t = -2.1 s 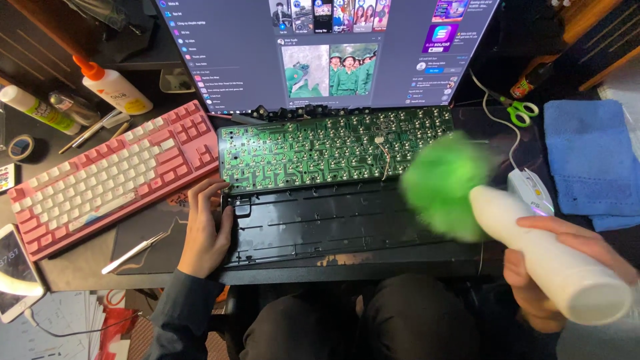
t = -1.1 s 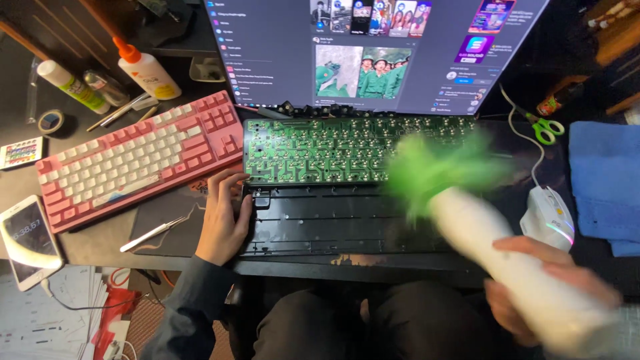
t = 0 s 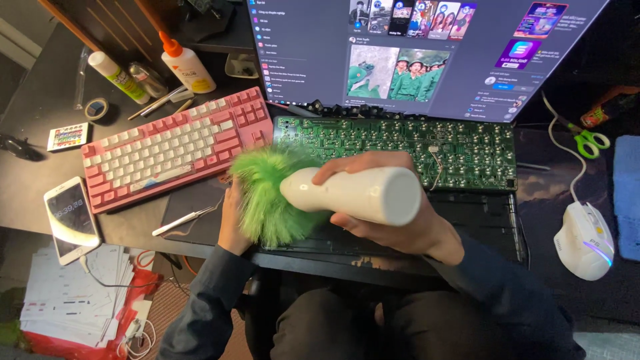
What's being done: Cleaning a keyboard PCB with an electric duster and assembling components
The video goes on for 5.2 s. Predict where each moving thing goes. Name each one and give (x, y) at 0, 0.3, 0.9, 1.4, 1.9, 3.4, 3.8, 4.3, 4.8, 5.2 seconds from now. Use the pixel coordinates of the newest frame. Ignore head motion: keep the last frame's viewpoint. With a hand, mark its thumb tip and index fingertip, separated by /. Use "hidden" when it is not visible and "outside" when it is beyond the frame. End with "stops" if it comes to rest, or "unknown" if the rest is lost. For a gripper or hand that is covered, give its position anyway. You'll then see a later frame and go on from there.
white electric duster with fluffy green head: (322, 192) (362, 204) (329, 214) (338, 237) (320, 233) (317, 138) (317, 128) (322, 136) (340, 132) (396, 118)
right hand: (336, 223)/(349, 178) (334, 230)/(339, 167) (307, 242)/(310, 184) (304, 264)/(302, 209) (299, 260)/(301, 202) (308, 166)/(332, 112) (313, 154)/(335, 107) (328, 145)/(346, 98) (348, 148)/(372, 100) (404, 121)/(427, 92)

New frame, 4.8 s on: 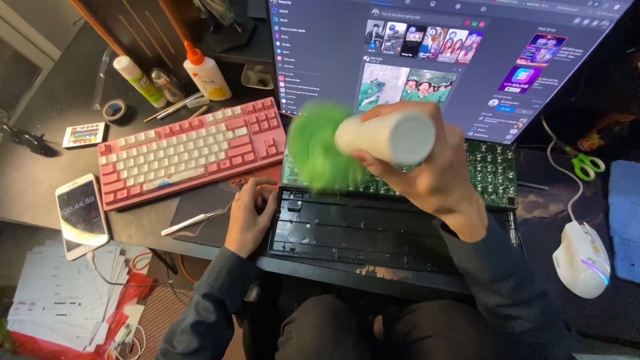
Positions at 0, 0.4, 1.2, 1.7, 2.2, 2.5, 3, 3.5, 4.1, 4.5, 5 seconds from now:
white electric duster with fluffy green head: (358, 141) (409, 131) (454, 161) (443, 149) (436, 151) (439, 164) (440, 163) (438, 164) (433, 166) stops
left hand: (276, 194)/(272, 188) (276, 195)/(279, 180) (286, 180)/(283, 175) (294, 187)/(289, 186) (292, 185)/(279, 168) (290, 179)/(268, 154) (287, 180)/(261, 146) (288, 180)/(258, 145) (291, 184)/(258, 146) stops
right hand: (365, 157)/(389, 113) (417, 134)/(439, 109) (489, 160)/(528, 125) (453, 157)/(499, 126) (438, 162)/(475, 132) (443, 175)/(483, 141) (439, 176)/(467, 147) (435, 177)/(465, 148) (430, 179)/(463, 147) stops

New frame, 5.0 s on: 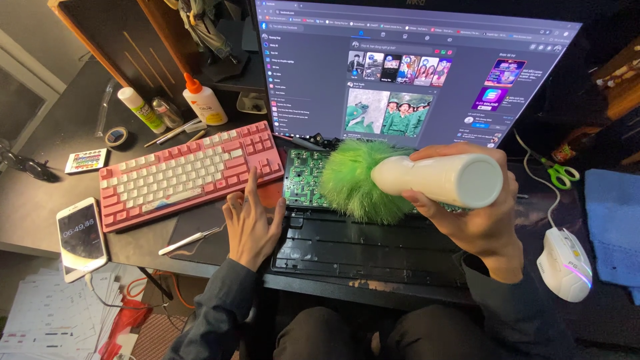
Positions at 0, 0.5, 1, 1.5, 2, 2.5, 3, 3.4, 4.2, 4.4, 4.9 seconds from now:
white electric duster with fluffy green head: (407, 178) (406, 180) (408, 177) (379, 175) (346, 171) (449, 166) (548, 168) (558, 199) (368, 234) (303, 236) (322, 220)
left hand: (283, 202)/(252, 168) (279, 201)/(252, 169) (278, 201)/(257, 172) (282, 204)/(277, 194) (284, 205)/(282, 196) stops
right hand: (406, 192)/(436, 158) (406, 195)/(432, 162) (402, 193)/(440, 153) (385, 191)/(410, 154) (346, 204)/(364, 157) (456, 157)/(482, 143) (550, 156)/(620, 157) (590, 189)/(632, 178) (340, 270)/(343, 222) (284, 267)/(285, 217) (334, 243)/(347, 189)

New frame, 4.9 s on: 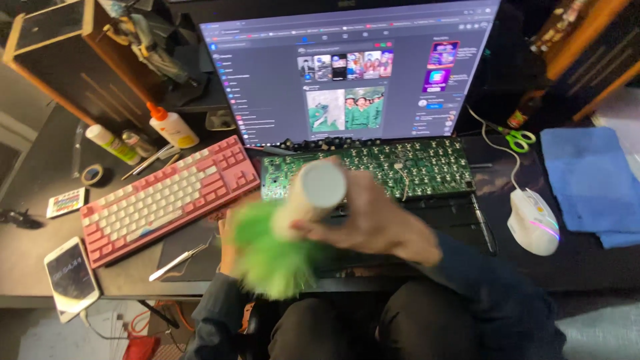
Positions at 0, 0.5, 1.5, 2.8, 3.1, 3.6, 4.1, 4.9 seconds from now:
white electric duster with fluffy green head: (293, 218) (596, 83) hidden hidden hidden (487, 69) stops
black screwdriver: (481, 165) (481, 165) (481, 165) (481, 165) (481, 165) (481, 165) (481, 166) (360, 169)
left hand: (264, 217)/(262, 203) (259, 215)/(260, 205) (271, 209)/(265, 206) (328, 216)/(317, 156) (329, 219)/(317, 160) (328, 219)/(318, 161) (329, 220)/(319, 164) (355, 198)/(358, 162)
right hand: (296, 233)/(301, 183) outside (586, 180)/(588, 180) (349, 164)/(347, 158) (348, 167)/(347, 161) (468, 139)/(463, 134) (483, 168)/(481, 166) (372, 159)/(372, 159)

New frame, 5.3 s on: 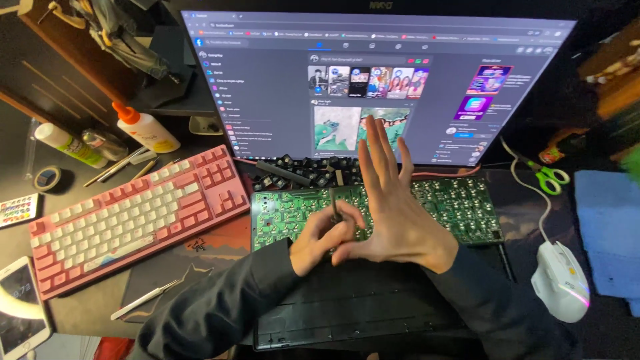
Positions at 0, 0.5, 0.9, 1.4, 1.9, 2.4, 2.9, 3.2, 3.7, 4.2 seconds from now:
black screwdriver: (335, 210) (330, 213) (325, 203) (326, 203) (335, 204) (343, 189) (384, 175) (383, 183) (366, 198) (356, 212)
left hand: (343, 226)/(362, 225) (328, 220)/(349, 228) (321, 198)/(341, 202) (323, 197)/(342, 209) (339, 216)/(346, 226) (322, 192)/(335, 182) (288, 252)/(268, 258) (272, 271)/(255, 282) (304, 241)/(305, 216) (253, 240)/(284, 229)
right hand: (329, 262)/(357, 143) (362, 213)/(378, 205) (378, 212)/(391, 223) (383, 213)/(396, 226) (474, 244)/(470, 237) (357, 198)/(349, 181) (383, 171)/(379, 168) (376, 185)/(370, 180) (353, 204)/(355, 202) (339, 218)/(342, 215)

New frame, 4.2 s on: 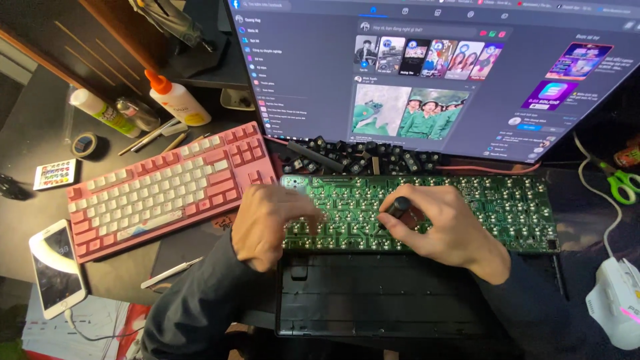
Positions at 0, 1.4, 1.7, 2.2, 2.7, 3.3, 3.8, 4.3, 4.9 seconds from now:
black screwdriver: (398, 208) (370, 230) (362, 235) (367, 236) (360, 230) (353, 229) (355, 229) (356, 226) (356, 243)
left hand: (284, 230)/(316, 219) (332, 195)/(342, 195) (350, 222)/(354, 214) (352, 241)/(354, 234) (354, 243)/(355, 235) (353, 248)/(348, 236) (350, 240)/(348, 233) (347, 240)/(356, 226) (348, 252)/(355, 235)
right hand: (379, 214)/(381, 210) (363, 241)/(349, 225) (348, 253)/(353, 222) (349, 249)/(348, 225) (355, 245)/(347, 220) (362, 238)/(341, 223) (360, 236)/(342, 226) (358, 237)/(340, 214) (349, 259)/(354, 234)

